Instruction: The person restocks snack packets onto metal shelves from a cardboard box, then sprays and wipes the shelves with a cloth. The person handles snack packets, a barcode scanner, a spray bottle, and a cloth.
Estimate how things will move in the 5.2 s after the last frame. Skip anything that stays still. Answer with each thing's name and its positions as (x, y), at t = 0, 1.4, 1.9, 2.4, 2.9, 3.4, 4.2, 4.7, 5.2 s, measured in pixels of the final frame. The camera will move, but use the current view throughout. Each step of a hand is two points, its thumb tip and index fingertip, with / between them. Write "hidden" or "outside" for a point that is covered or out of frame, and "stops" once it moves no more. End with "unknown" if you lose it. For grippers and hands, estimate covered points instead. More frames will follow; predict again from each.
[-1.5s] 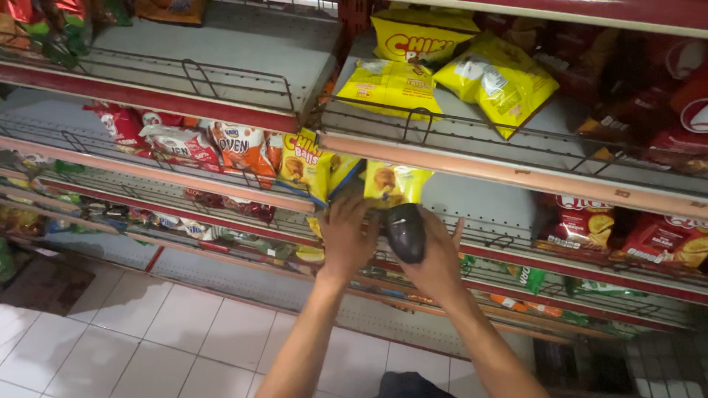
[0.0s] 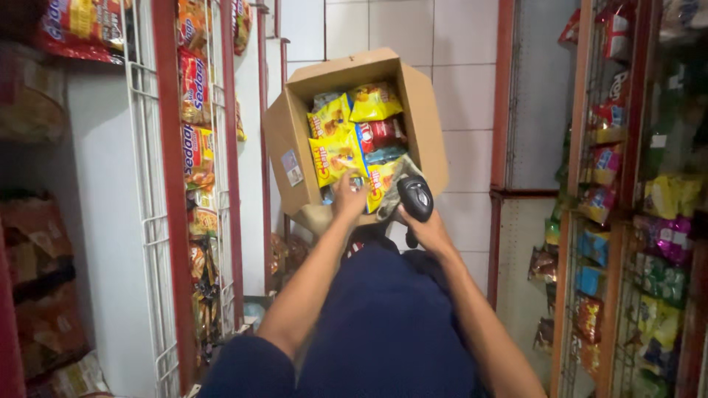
black barcode scanner: (415, 199) (477, 188) (554, 270) (619, 377) outside outside outside outside outside
yellow Chiki Balls packet: (381, 184) (409, 160) (531, 209) (627, 292) outside outside outside outside outside
left hand: (367, 185)/(355, 168) (395, 188)/(384, 156) (492, 204)/(496, 179) (609, 286)/(605, 275) outside outside outside outside outside
right hand: (400, 210)/(405, 208) (446, 195)/(457, 185) (522, 255)/(531, 255) (604, 347)/(620, 353) outside outside outside outside outside

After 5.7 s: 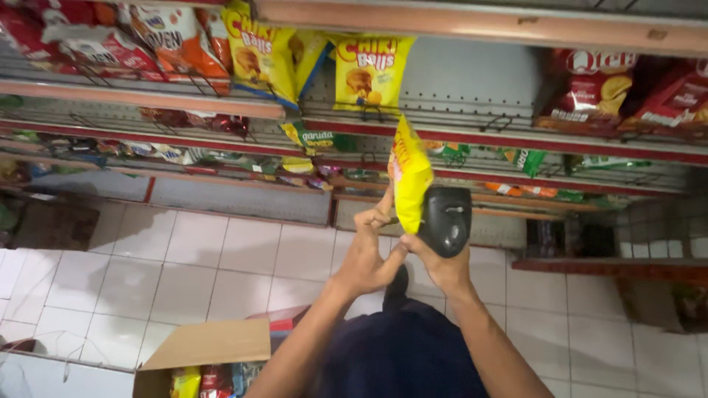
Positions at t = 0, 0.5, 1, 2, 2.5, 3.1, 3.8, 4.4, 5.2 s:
black barcode scanner: (447, 221) (447, 161) (391, 136) (382, 126) (376, 128) (236, 337) (255, 373) (211, 383) (172, 376)
yellow Chiki Balls packet: (409, 174) (368, 118) (369, 71) (365, 71) (367, 70) hidden hidden hidden hidden
left hand: (403, 242)/(385, 219) (352, 158)/(346, 137) (347, 121)/(341, 93) (353, 126)/(345, 86) (350, 133)/(340, 99) (226, 390)/(227, 385) outside/(242, 395) outside outside/(153, 396)
right hand: (407, 238)/(421, 216) (410, 172)/(426, 158) (375, 155)/(392, 106) (376, 151)/(390, 101) (360, 144)/(394, 89) (239, 360)/(235, 355) (259, 395)/(266, 384) outside/(212, 396) outside/(165, 382)

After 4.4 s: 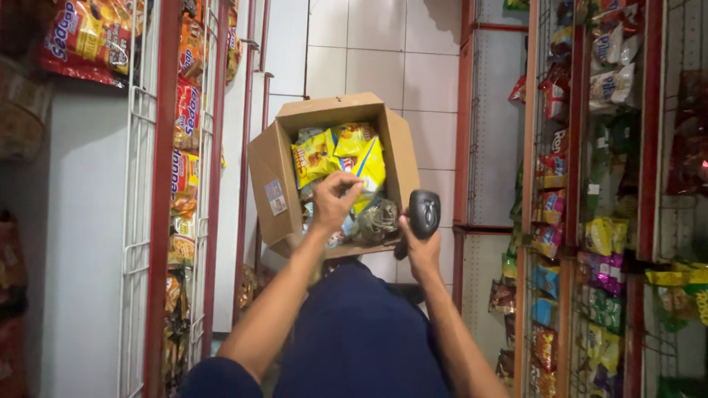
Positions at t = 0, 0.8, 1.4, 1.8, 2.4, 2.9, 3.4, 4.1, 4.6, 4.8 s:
black barcode scanner: (423, 214) (501, 227) (455, 249) (487, 254) (613, 349) outside outside outside outside outside
yellow Chiki Balls packet: (367, 172) (447, 214) (461, 198) (462, 214) (568, 320) outside outside outside outside outside
left hand: (360, 185)/(360, 182) (441, 201)/(446, 186) (439, 192)/(455, 179) (447, 200)/(457, 186) (516, 328)/(553, 350) (630, 387)/outside outside outside outside outside
right hand: (400, 220)/(404, 212) (469, 227)/(487, 215) (431, 265)/(442, 254) (458, 260)/(465, 254) (583, 344)/(589, 324) outside outside outside outside outside

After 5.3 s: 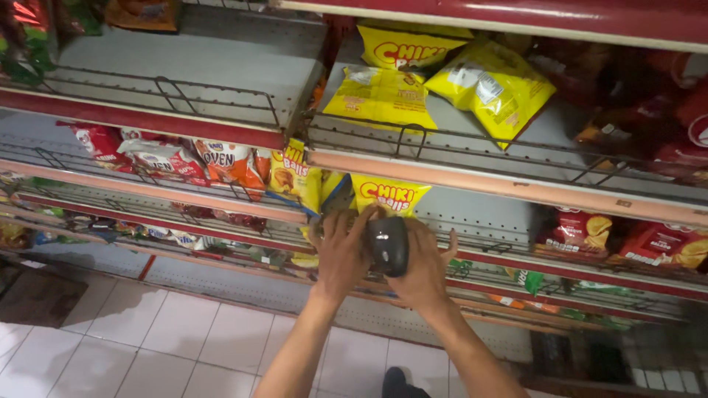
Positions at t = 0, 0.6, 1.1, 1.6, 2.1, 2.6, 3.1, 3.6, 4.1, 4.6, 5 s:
black barcode scanner: (387, 245) (366, 277) outside outside outside outside outside outside outside outside outside
left hand: (364, 247)/(371, 207) (326, 276)/(314, 260) outside outside outside outside outside outside outside outside outside
right hand: (384, 263)/(398, 223) (348, 282)/(366, 261) outside outside outside outside outside outside outside outside outside

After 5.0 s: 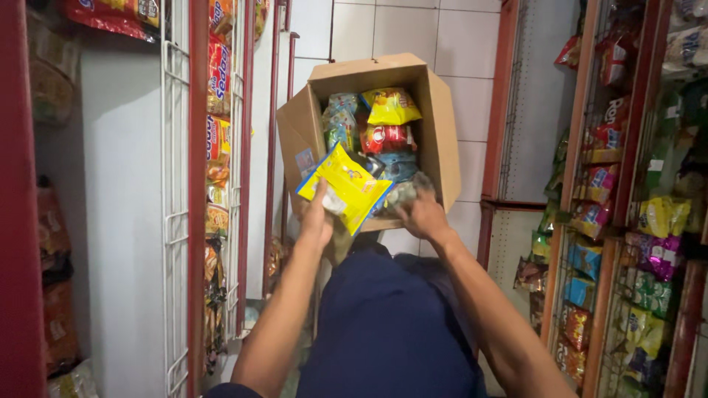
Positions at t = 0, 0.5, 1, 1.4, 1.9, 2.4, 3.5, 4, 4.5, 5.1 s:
yellow Chiki Balls packet: (345, 188) (392, 165) (449, 200) (489, 195) (598, 267) outside outside outside outside outside
green checkered cloth: (405, 193) (441, 179) (517, 165) (590, 242) (657, 317) outside outside outside outside outside
left hand: (323, 182)/(325, 175) (378, 172)/(390, 180) (438, 180)/(455, 189) (469, 155)/(482, 163) (640, 197)/(634, 214) outside outside outside outside outside
right hand: (399, 211)/(404, 207) (445, 192)/(461, 171) (501, 194)/(520, 171) (577, 260)/(605, 238) (651, 333)/(667, 321) outside/(658, 382) outside outside outside outside

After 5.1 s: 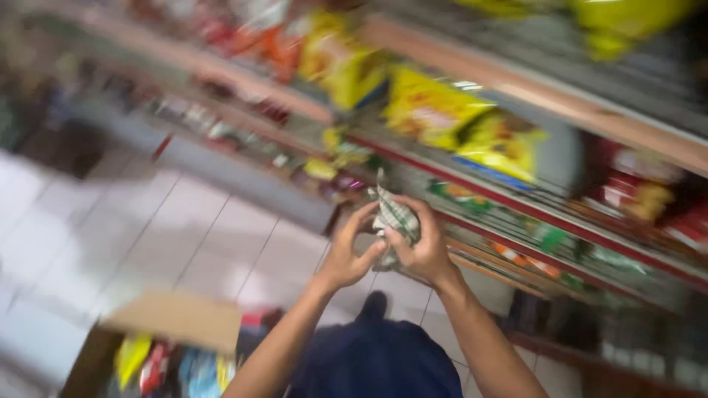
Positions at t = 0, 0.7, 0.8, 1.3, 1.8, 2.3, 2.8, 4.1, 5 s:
yellow Chiki Balls packet: (132, 357) (132, 357) (132, 357) (128, 355) (118, 380) (119, 382) (147, 394) outside (210, 310)
green checkered cloth: (394, 222) outside outside outside (158, 378) outside (162, 351) (157, 385) (157, 381)
left hand: (381, 243)/(374, 208) (168, 397)/(171, 393) outside (126, 371)/(122, 373) outside (91, 392)/(91, 385) outside outside (182, 341)/(198, 328)
right hand: (388, 231)/(396, 201) (183, 393)/(158, 384) outside/(148, 390) outside/(138, 379) (154, 369)/(144, 348) outside/(46, 391) (165, 356)/(156, 338) (166, 389)/(148, 369) (221, 325)/(229, 318)

